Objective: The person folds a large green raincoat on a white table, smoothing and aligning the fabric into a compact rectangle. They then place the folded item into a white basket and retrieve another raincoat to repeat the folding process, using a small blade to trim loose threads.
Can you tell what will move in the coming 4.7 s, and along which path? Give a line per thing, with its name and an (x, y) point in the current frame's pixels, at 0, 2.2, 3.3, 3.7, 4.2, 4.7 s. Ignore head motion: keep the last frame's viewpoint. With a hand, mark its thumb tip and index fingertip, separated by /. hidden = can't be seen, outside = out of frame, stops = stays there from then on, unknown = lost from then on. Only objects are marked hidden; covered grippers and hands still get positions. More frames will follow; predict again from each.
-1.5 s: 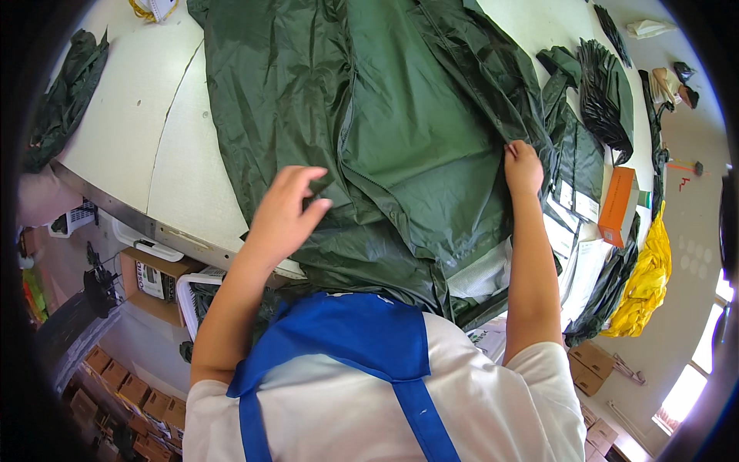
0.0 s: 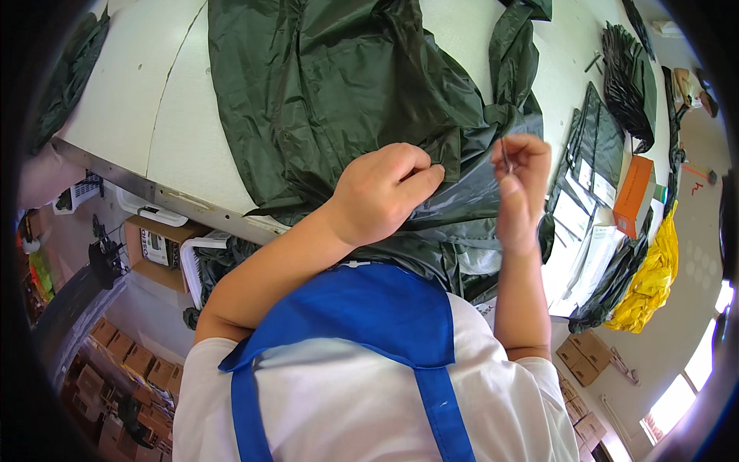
small metal thread snips: (506, 157) (480, 110) (531, 73) (489, 135) (487, 138) (489, 125)
left hand: (426, 184)/(434, 175) (436, 196)/(446, 186) (437, 197)/(450, 186) (444, 142)/(450, 124) (443, 118)/(440, 113) (417, 177)/(434, 166)
right hand: (492, 169)/(501, 147) (489, 115)/(490, 100) (492, 88)/(512, 100) (464, 152)/(467, 157) (464, 154)/(466, 158) (492, 138)/(499, 114)

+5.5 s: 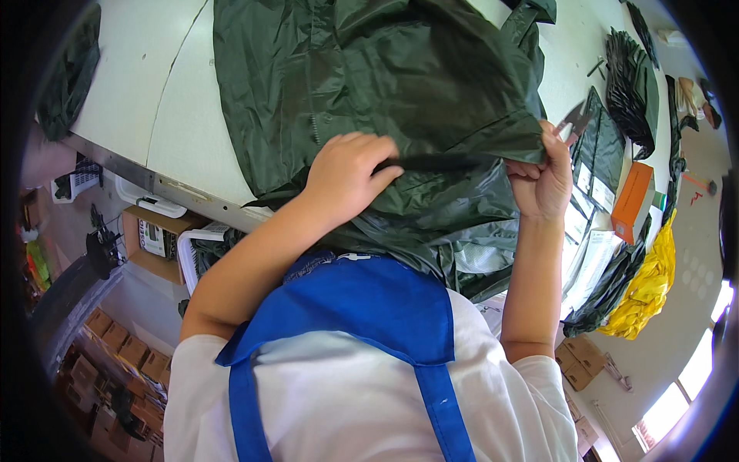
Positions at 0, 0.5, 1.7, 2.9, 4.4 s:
large green raincoat: (375, 115) (375, 129) (370, 104) (349, 264) (356, 266)
small metal thread snips: (569, 127) (573, 147) hidden (495, 323) (465, 318)
left hand: (398, 170)/(392, 159) (395, 221)/(402, 225) (437, 171)/(461, 114) (390, 348)/(415, 294) (364, 356)/(421, 300)
right hand: (546, 132)/(545, 138) (561, 150)/(544, 136) (448, 273)/(438, 253) (464, 306)/(472, 298) (457, 321)/(481, 315)

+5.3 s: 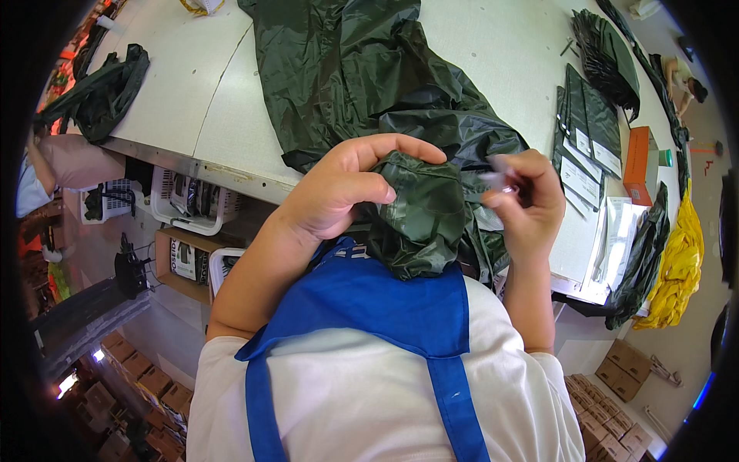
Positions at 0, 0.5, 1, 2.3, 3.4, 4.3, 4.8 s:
large green raincoat: (375, 104) (394, 121) (360, 122) (343, 93) (305, 72) (310, 91) (308, 94)
small metal thread snips: (497, 181) (421, 165) (389, 159) (386, 20) (303, 78) (299, 57) (306, 56)
left hand: (391, 199)/(435, 158) (345, 170)/(339, 130) (353, 193)/(353, 167) (346, 84)/(347, 82) (285, 99)/(280, 85) (303, 80)/(292, 75) (305, 81)/(293, 76)
right hand: (468, 195)/(487, 161) (642, 165)/(636, 153) (396, 166)/(395, 160) (402, 42)/(393, 36) (318, 107)/(320, 103) (321, 80)/(340, 78) (326, 81)/(351, 76)

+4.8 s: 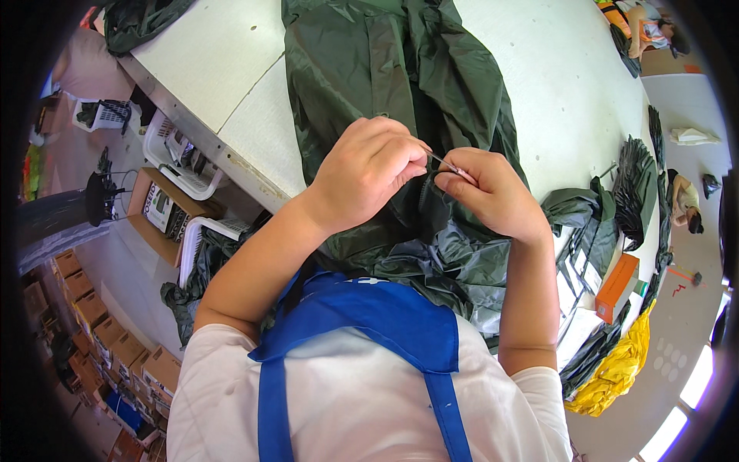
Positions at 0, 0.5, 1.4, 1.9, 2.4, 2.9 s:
large green raincoat: (416, 185) (417, 191) (459, 190) (467, 199) (468, 210) (460, 206)
small metal thread snips: (454, 169) (468, 164) (590, 187) (569, 255) stops
left hand: (419, 167)/(413, 161) (433, 186)/(433, 172) (422, 176)/(409, 158) (400, 75)/(399, 72) outside outside
right hand: (440, 181)/(462, 186) (457, 171)/(469, 175) (575, 188)/(570, 191) (526, 296)/(539, 271) (559, 324)/(576, 309) (451, 334)/(458, 318)

